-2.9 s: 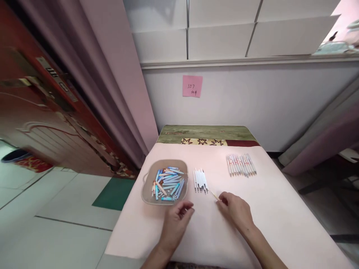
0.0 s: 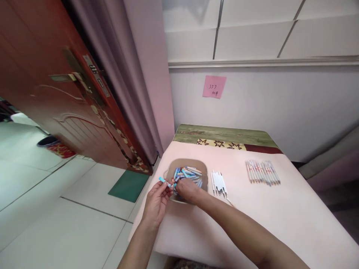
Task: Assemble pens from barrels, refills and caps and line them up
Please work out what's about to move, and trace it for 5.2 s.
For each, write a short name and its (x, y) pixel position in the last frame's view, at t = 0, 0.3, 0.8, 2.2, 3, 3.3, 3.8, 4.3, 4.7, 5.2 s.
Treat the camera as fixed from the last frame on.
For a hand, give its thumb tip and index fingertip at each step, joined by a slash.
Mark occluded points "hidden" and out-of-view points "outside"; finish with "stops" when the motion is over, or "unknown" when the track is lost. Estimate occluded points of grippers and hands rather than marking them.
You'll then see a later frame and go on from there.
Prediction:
light blue pen front barrel: (165, 182) (169, 181) (171, 183) (180, 181) (176, 181) (172, 180) (183, 182) (183, 184) (180, 183) (165, 183)
left hand: (168, 183)/(167, 180) (173, 183)/(173, 181) (174, 185)/(174, 182) (186, 182)/(183, 178) (180, 182)/(178, 178) (176, 181)/(174, 179) (187, 183)/(185, 179) (189, 185)/(187, 181) (178, 183)/(179, 181) (165, 184)/(167, 181)
right hand: (179, 189)/(178, 189) (176, 191)/(173, 187) (185, 191)/(181, 187) (191, 180)/(190, 181) (195, 181)/(195, 183) (199, 178)/(197, 180) (196, 181)/(195, 181) (200, 181)/(200, 182) (192, 178)/(192, 181) (190, 186)/(188, 186)

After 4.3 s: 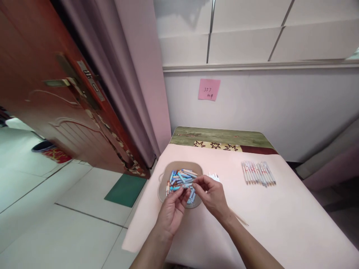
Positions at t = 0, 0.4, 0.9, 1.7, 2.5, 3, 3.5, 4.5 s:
light blue pen front barrel: (177, 188) (174, 187) (160, 187) (168, 183) (190, 188) (188, 191) (160, 182) (156, 184)
left hand: (183, 189)/(182, 185) (172, 187)/(173, 185) (159, 189)/(161, 184) (171, 185)/(173, 182) (189, 189)/(191, 186) (189, 192)/(191, 192) (157, 185)/(159, 180) (157, 186)/(159, 184)
right hand: (194, 184)/(194, 185) (185, 182)/(186, 185) (185, 189)/(184, 190) (189, 180)/(191, 183) (203, 189)/(202, 191) (193, 195)/(192, 195) (207, 170)/(206, 170) (183, 191)/(182, 191)

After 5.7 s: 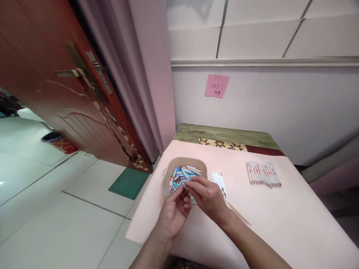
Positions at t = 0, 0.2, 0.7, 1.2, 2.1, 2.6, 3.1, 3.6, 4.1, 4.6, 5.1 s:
light blue pen front barrel: (183, 185) (174, 181) (163, 178) (159, 178) (157, 179) (155, 180) (157, 180) (159, 179) (157, 180) stops
left hand: (183, 186)/(185, 185) (173, 182)/(175, 180) (165, 179)/(166, 178) (161, 179)/(163, 177) (158, 180)/(159, 178) (157, 181)/(158, 179) (159, 181)/(160, 179) (161, 180)/(162, 178) (159, 181)/(160, 180) stops
right hand: (189, 188)/(183, 185) (203, 171)/(200, 168) (201, 174)/(199, 177) (195, 167)/(193, 169) (191, 167)/(191, 168) (184, 163)/(184, 163) (187, 168)/(189, 167) (186, 178)/(184, 179) (179, 184)/(176, 183) (178, 186)/(178, 186) (181, 188)/(177, 186)

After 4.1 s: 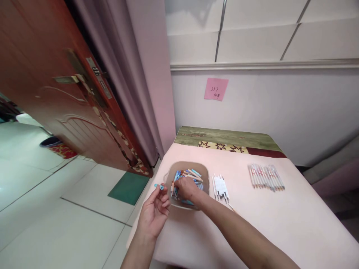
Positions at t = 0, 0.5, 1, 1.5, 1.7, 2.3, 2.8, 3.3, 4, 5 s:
light blue pen front barrel: (159, 186) (160, 186) (157, 187) (159, 186) (166, 186) (182, 192) (187, 187) (188, 188) (172, 183) (157, 186)
left hand: (161, 188)/(162, 186) (161, 187)/(162, 186) (159, 188)/(160, 187) (160, 187)/(161, 186) (168, 188)/(170, 184) (182, 192)/(184, 190) (185, 189)/(188, 186) (186, 191)/(187, 187) (170, 183)/(172, 180) (156, 186)/(158, 185)
right hand: (181, 189)/(178, 188) (180, 192)/(179, 191) (183, 193)/(178, 191) (197, 180)/(193, 182) (198, 180)/(195, 182) (186, 196)/(184, 183) (195, 187)/(192, 183) (196, 185)/(195, 184) (179, 186)/(177, 181) (177, 182)/(181, 184)

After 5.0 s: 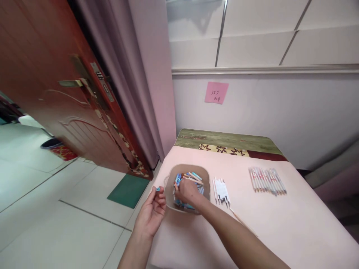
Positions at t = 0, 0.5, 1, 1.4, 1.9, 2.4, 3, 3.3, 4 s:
light blue pen front barrel: (158, 189) (164, 190) (178, 193) (173, 193) (176, 196) (165, 196) (165, 197) (173, 200) (197, 197)
left hand: (157, 190)/(159, 188) (163, 189)/(165, 188) (178, 194)/(182, 189) (173, 194)/(176, 190) (176, 198)/(179, 192) (165, 198)/(167, 192) (167, 196)/(167, 193) (174, 198)/(175, 194) (197, 195)/(198, 191)
right hand: (178, 186)/(181, 187) (190, 183)/(191, 184) (201, 182)/(198, 186) (207, 179)/(204, 180) (200, 193)/(198, 194) (196, 190)/(193, 191) (180, 198)/(188, 197) (189, 189)/(189, 184) (204, 175)/(207, 176)

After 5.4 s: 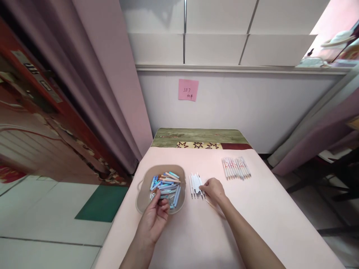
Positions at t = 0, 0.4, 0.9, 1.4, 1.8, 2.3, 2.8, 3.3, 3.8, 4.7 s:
light blue pen front barrel: (162, 193) (165, 193) (169, 194) (174, 197) (176, 200) (180, 205) (175, 196) (169, 193) (170, 196) (172, 196)
light blue pen rear barrel: hidden hidden (204, 202) (195, 208) (196, 211) (197, 198) (198, 187) (191, 199) stops
white pen refill: (201, 186) (204, 177) (189, 198) (181, 202) (182, 204) (185, 212) (182, 198) (179, 196) hidden hidden
left hand: (160, 192)/(160, 192) (163, 191)/(163, 192) (165, 190)/(165, 192) (168, 192)/(168, 194) (171, 193)/(170, 197) (176, 195)/(177, 197) (177, 197)/(177, 193) (171, 195)/(171, 192) (173, 197)/(172, 192) (175, 196)/(173, 193)
right hand: (202, 188)/(205, 193) (205, 183)/(205, 187) (198, 201)/(195, 202) (189, 207)/(188, 209) (186, 208)/(185, 212) (189, 206)/(178, 200) (196, 194)/(191, 186) (188, 201)/(189, 200) (189, 202)/(186, 199) (189, 202)/(190, 202)

